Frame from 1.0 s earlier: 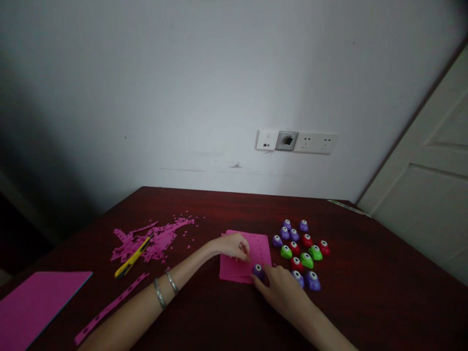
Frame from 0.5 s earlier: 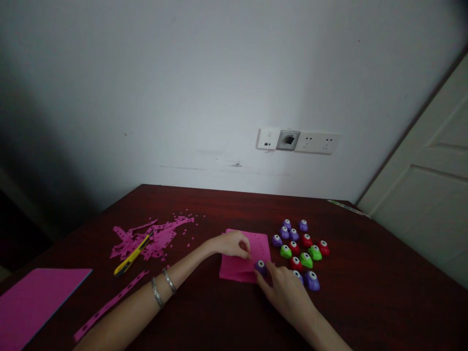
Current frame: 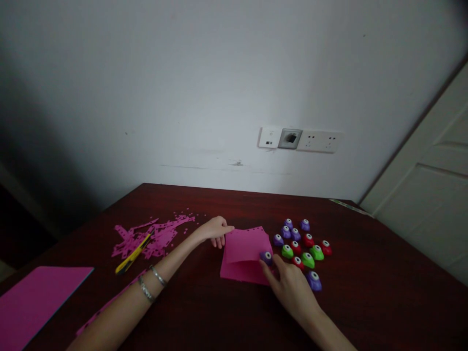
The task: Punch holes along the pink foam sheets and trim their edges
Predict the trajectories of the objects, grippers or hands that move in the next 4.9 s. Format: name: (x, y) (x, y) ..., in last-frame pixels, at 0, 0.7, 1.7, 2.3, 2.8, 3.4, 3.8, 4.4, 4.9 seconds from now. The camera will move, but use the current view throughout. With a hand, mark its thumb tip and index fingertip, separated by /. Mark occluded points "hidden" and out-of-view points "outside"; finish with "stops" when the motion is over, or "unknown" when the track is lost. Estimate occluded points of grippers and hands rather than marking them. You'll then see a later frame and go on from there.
pink sheet with punched edges: (247, 245) (248, 243) (247, 240) (247, 240) (245, 238) (243, 232) (242, 236) (245, 247) (246, 251)
purple craft punch: (267, 258) (269, 254) (266, 260) (267, 260) (267, 260) (268, 259) (285, 243) (292, 240) (313, 242)
left hand: (235, 228)/(230, 235) (233, 226)/(229, 229) (237, 226)/(234, 229) (237, 226)/(235, 229) (237, 225)/(234, 227) (233, 221)/(232, 222) (232, 223)/(232, 225) (238, 232)/(235, 233) (236, 243)/(236, 232)
right hand: (263, 262)/(270, 271) (266, 259)/(271, 270) (264, 264)/(269, 269) (266, 264)/(271, 270) (265, 264)/(272, 271) (266, 264)/(273, 272) (283, 249)/(287, 258) (294, 246)/(296, 257) (312, 246)/(315, 256)

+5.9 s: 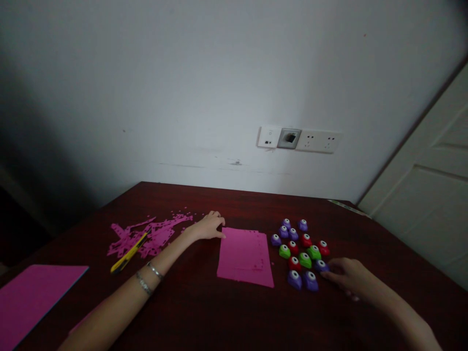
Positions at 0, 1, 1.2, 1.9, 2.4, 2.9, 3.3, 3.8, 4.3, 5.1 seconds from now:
pink sheet with punched edges: (242, 250) (244, 239) (244, 233) (245, 240) (242, 243) (241, 241) (242, 241) (245, 243) (247, 247) (247, 250)
left hand: (226, 238)/(225, 228) (227, 223)/(223, 221) (225, 217)/(221, 215) (226, 218)/(224, 218) (226, 220)/(224, 219) (225, 219)/(223, 219) (225, 219)/(223, 219) (227, 220)/(225, 219) (230, 222)/(228, 221) (248, 226)/(251, 224)
right hand: (321, 272)/(328, 278) (328, 259)/(330, 267) (328, 251)/(323, 252) (268, 237)/(259, 229) (265, 241)/(265, 241) (266, 238)/(267, 239) (269, 235)/(268, 238) (272, 221)/(269, 218) (268, 225)/(264, 228) (266, 227)/(261, 232)

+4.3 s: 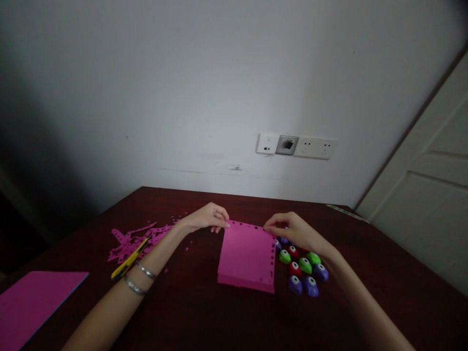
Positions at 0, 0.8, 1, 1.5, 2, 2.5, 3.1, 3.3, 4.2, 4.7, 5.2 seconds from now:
pink sheet with punched edges: (248, 252) (248, 255) (247, 255) (248, 257) (244, 253) (250, 243) (245, 239) (244, 230) (243, 226) (243, 225) (243, 230)
left hand: (231, 227)/(229, 225) (248, 230)/(251, 229) (247, 228)/(251, 227) (247, 226)/(250, 222) (245, 223)/(245, 219) (233, 222)/(233, 224) (229, 218)/(228, 220) (226, 213)/(225, 215) stops
right hand: (267, 229)/(264, 232) (265, 232)/(261, 236) (266, 229)/(261, 232) (266, 230)/(262, 234) (265, 230)/(261, 232) (270, 223)/(266, 226) (278, 220)/(274, 221) (277, 247)/(265, 239) (265, 245)/(260, 244) (272, 248)/(263, 242) (270, 245)/(266, 237)

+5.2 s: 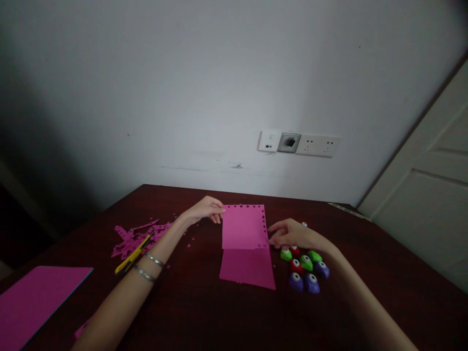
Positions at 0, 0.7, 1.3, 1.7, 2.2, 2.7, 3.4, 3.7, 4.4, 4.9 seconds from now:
pink sheet with punched edges: (245, 227) (246, 256) stops
bunch of colorful craft punches: (301, 262) (301, 262) (301, 262) (309, 258) (296, 236) (292, 229) (293, 229) (289, 230) (291, 232) (276, 218)
green craft punch: (286, 254) (286, 254) (286, 254) hidden hidden hidden (271, 227) (269, 227) (268, 226) (246, 206)
left hand: (227, 212)/(225, 214) (232, 242)/(230, 239) (278, 270)/(276, 223) (303, 292)/(300, 236) (288, 258)/(287, 219) (288, 252)/(285, 215) (277, 239)/(278, 226) (275, 238)/(277, 227) (268, 232)/(273, 230) (247, 211)/(250, 209)
right hand: (272, 242)/(267, 235) (307, 258)/(307, 239) (299, 280)/(326, 247) (300, 266)/(319, 235) (291, 243)/(302, 215) (286, 240)/(291, 212) (292, 236)/(283, 226) (289, 237)/(276, 227) (285, 234)/(274, 227) (272, 219)/(270, 221)

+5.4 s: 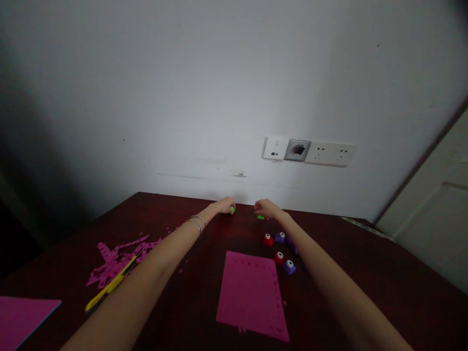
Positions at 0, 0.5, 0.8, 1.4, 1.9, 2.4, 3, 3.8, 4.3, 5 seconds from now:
bunch of colorful craft punches: (282, 250) (282, 250) (282, 250) (300, 247) (265, 223) (259, 217) (260, 220) (260, 219) (259, 226) (259, 226)
green craft punch: (260, 216) (251, 214) stops
left hand: (231, 214)/(234, 212) (237, 213)/(240, 207) (276, 250)/(277, 225) (286, 258)/(280, 232) (255, 230)/(253, 220) (244, 222)/(244, 209) (242, 226)/(240, 213) (241, 227)/(239, 230) (234, 280)/(236, 259) (238, 247)/(234, 244)
right hand: (254, 214)/(254, 210) (256, 212)/(255, 206) (310, 253)/(305, 221) (292, 256)/(297, 222) (262, 233)/(268, 206) (264, 229)/(269, 206) (271, 230)/(276, 219) (277, 227)/(274, 221) (270, 284)/(261, 263) (273, 263)/(272, 262)

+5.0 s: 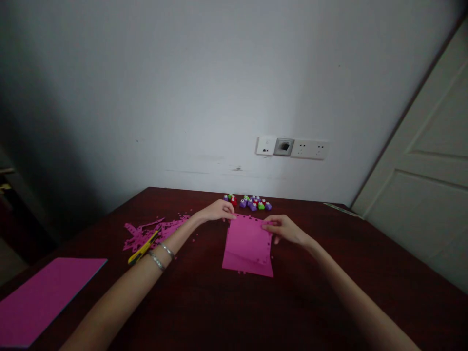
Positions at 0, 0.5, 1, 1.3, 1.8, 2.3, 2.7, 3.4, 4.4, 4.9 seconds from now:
pink sheet with punched edges: (249, 240) (268, 225) (272, 232) (272, 230) (271, 229) (277, 226) (276, 226) (281, 232) (298, 235) (279, 235)
plain pink foam sheet: (247, 264) (247, 264) (247, 254) (247, 254) (248, 252) (196, 214) (169, 193) (264, 208) (280, 214) (258, 219)
left hand: (237, 218)/(234, 217) (233, 227)/(235, 221) (238, 240)/(236, 229) (237, 241)/(233, 233) (238, 241)/(232, 232) (187, 201)/(187, 195) (171, 181)/(172, 177) (255, 204)/(250, 201) (218, 232)/(218, 221) (240, 278)/(253, 261)
right hand: (263, 227)/(263, 229) (281, 220)/(282, 220) (286, 227)/(286, 227) (287, 224)/(287, 225) (286, 224)/(286, 224) (292, 222)/(292, 222) (292, 222)/(291, 222) (291, 215)/(294, 217) (305, 220)/(311, 222) (284, 221)/(290, 221)

